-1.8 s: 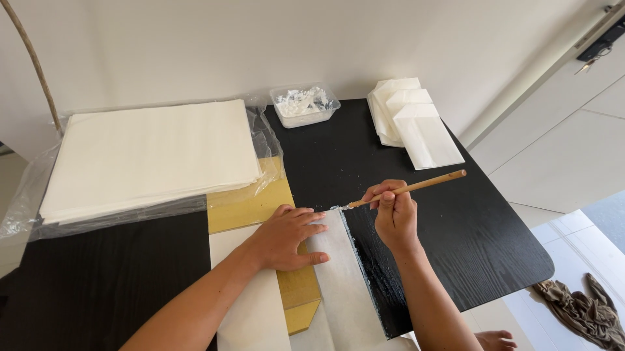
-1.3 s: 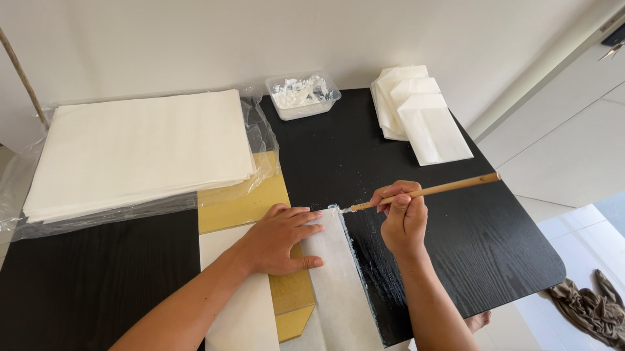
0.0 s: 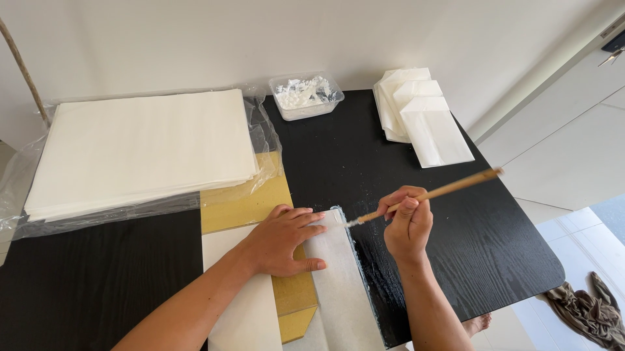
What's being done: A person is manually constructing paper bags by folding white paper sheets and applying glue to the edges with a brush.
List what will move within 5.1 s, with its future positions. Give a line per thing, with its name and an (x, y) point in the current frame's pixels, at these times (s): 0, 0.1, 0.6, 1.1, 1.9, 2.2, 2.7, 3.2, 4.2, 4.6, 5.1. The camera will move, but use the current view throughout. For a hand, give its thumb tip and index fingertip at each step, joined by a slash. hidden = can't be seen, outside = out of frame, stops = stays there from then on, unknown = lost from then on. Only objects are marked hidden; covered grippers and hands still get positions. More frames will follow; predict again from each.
long wooden glue brush: (422, 198) (422, 197) (420, 198) (430, 197) (420, 195) (425, 199) (414, 193) (406, 192) (407, 190) (413, 193) (420, 188)
right hand: (415, 198)/(392, 200) (411, 195)/(390, 195) (405, 195)/(387, 196) (420, 197)/(395, 196) (403, 191)/(386, 195) (416, 198)/(391, 204) (409, 193)/(386, 201) (401, 192)/(380, 200) (398, 187)/(384, 194) (395, 193)/(385, 195) (417, 182)/(402, 181)

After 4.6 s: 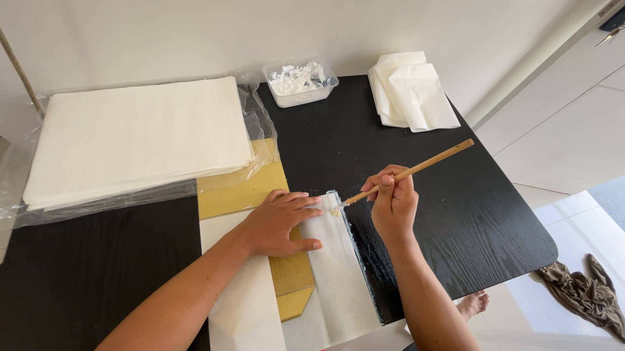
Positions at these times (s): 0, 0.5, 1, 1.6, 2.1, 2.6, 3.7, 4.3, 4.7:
long wooden glue brush: (405, 174) (412, 169) (397, 186) (412, 222) (436, 263) (458, 307) (473, 316) (479, 313) (478, 308)
right hand: (388, 174)/(378, 177) (409, 163)/(395, 163) (381, 181)/(374, 180) (394, 220)/(382, 218) (414, 264)/(399, 260) (432, 309)/(415, 307) (417, 300)/(418, 302) (420, 293)/(417, 286) (429, 314)/(423, 318)

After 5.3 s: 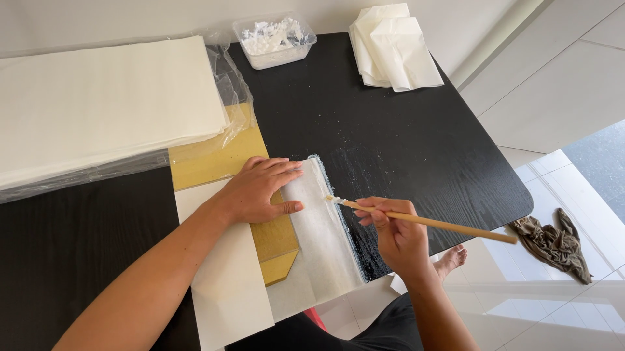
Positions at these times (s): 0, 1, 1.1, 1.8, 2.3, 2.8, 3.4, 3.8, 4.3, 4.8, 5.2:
long wooden glue brush: (420, 220) (421, 186) (398, 171) (399, 191) (432, 242) (452, 228) outside outside outside (433, 114) (476, 279)
left hand: (305, 208)/(301, 176) (305, 205)/(301, 174) (306, 206)/(301, 174) (306, 204)/(300, 174) (308, 202)/(302, 174) (304, 199)/(306, 170) (302, 199)/(302, 173) (296, 192)/(298, 172) (298, 193)/(299, 171) (302, 195)/(300, 176) (301, 198)/(303, 172)
right hand: (376, 209)/(376, 210) (371, 181)/(364, 177) (357, 167)/(352, 164) (361, 192)/(354, 196) (385, 245)/(378, 249) (411, 262)/(399, 267) (314, 5)/(322, 6) (274, 4)/(277, 2) (287, 3)/(295, 0) (401, 114)/(406, 106) (413, 258)/(408, 258)

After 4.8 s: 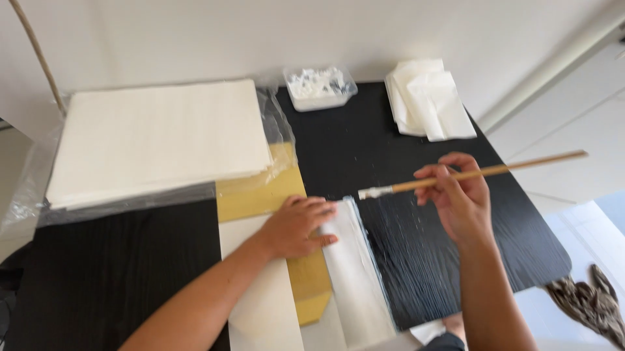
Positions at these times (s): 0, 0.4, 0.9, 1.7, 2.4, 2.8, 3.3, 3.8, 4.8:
long wooden glue brush: (474, 174) (518, 345) outside outside outside (521, 348) outside outside outside
right hand: (441, 170)/(446, 163) (450, 314)/(444, 313) (460, 336)/(453, 339) (465, 335)/(457, 337) (465, 350)/outside (450, 314)/(442, 317) (482, 343)/(472, 345) outside (462, 345)/outside

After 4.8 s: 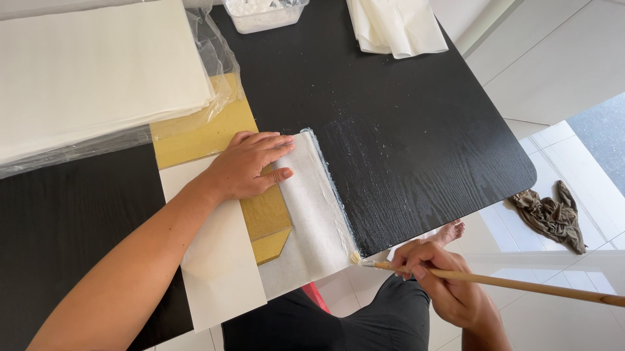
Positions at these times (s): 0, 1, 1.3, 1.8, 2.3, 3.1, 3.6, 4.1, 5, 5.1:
long wooden glue brush: (490, 281) (420, 155) (403, 133) (376, 92) (387, 105) (430, 202) (421, 226) (425, 161) (386, 113) (387, 118)
right hand: (418, 263)/(410, 275) (372, 186)/(365, 182) (360, 163)/(355, 157) (340, 118)/(335, 113) (340, 108)/(340, 102) (373, 207)/(372, 204) (386, 244)/(382, 250) (377, 186)/(369, 180) (336, 117)/(331, 110) (335, 118)/(332, 111)

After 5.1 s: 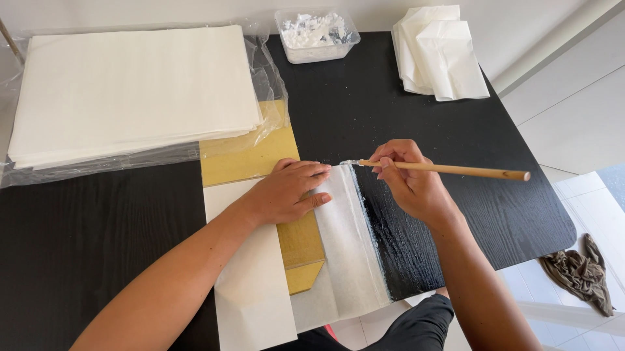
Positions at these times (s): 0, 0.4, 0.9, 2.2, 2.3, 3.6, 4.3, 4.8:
long wooden glue brush: (436, 168) (458, 219) (499, 291) (447, 176) (443, 170) (488, 278) (512, 290) (501, 322)
right hand: (383, 161)/(380, 153) (397, 207)/(393, 200) (429, 282)/(420, 282) (394, 181)/(389, 176) (392, 176)/(388, 170) (427, 273)/(416, 273) (436, 273)/(433, 270) (440, 316)/(430, 319)

